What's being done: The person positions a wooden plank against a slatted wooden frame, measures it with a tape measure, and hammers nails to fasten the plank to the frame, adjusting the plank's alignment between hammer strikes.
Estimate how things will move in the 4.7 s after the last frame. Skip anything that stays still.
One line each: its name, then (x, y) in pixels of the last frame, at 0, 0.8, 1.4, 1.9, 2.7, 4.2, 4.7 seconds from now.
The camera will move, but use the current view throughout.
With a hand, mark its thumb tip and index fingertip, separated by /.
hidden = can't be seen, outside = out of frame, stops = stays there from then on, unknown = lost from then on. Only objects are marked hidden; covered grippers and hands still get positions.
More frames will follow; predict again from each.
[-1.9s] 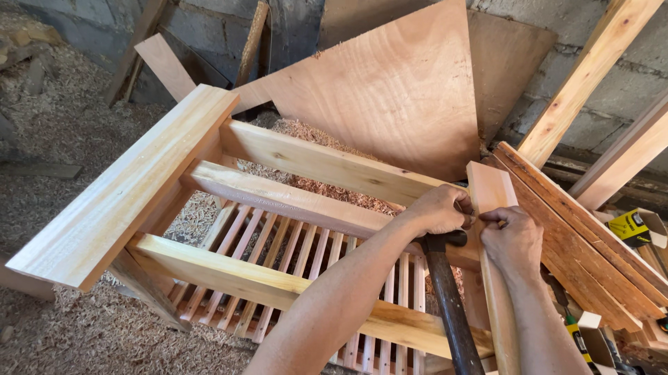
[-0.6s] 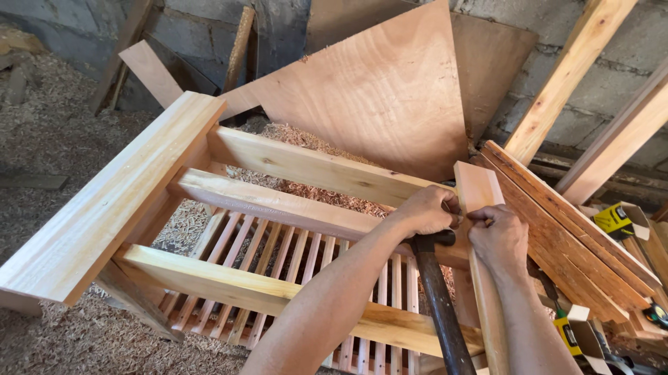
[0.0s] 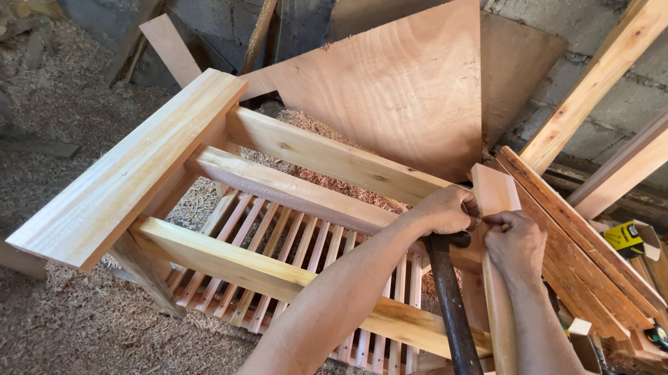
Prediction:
short light wooden plank: (496, 273) (496, 274) (496, 273) (505, 280) (533, 291) (546, 289) (584, 317)
left hand: (476, 226)/(473, 220) (474, 225)/(473, 219) (475, 226)/(473, 219) (474, 216)/(475, 210) (490, 195)/(488, 191) (483, 185)/(483, 181) (628, 253)/(641, 241)
right hand: (498, 227)/(486, 219) (498, 228)/(487, 218) (498, 228)/(487, 219) (493, 226)/(485, 217) (529, 281)/(527, 266) (555, 265)/(573, 253) (654, 301)/(641, 289)

